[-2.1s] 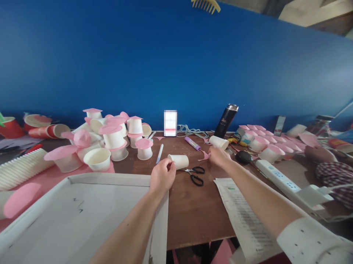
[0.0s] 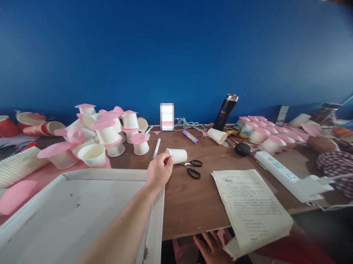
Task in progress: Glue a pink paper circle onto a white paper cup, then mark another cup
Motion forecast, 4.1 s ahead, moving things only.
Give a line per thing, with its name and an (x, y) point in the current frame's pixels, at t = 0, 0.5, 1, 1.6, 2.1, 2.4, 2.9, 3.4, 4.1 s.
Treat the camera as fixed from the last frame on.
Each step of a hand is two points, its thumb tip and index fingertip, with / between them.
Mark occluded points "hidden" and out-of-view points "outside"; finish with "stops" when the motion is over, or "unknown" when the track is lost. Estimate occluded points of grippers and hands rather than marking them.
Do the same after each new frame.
white paper cup: (177, 155) (177, 156) (169, 145) (172, 145) (171, 142) (170, 142) (176, 147) stops
black-handled scissors: (189, 166) (189, 166) (189, 166) (188, 164) (192, 160) (193, 157) stops
left hand: (171, 157)/(171, 162) (171, 158)/(170, 163) (164, 152)/(166, 157) (167, 153)/(169, 158) (168, 153)/(171, 156) (169, 153)/(171, 156) (170, 158)/(172, 156) (168, 159)/(171, 155) (162, 160)/(163, 155)
right hand: (205, 261)/(193, 237) (183, 263)/(173, 246) (199, 213)/(184, 214) (198, 168)/(192, 165) (198, 163)/(193, 161) (199, 161)/(196, 159) (197, 157)/(194, 154) (183, 179)/(176, 180) (179, 207)/(182, 212)

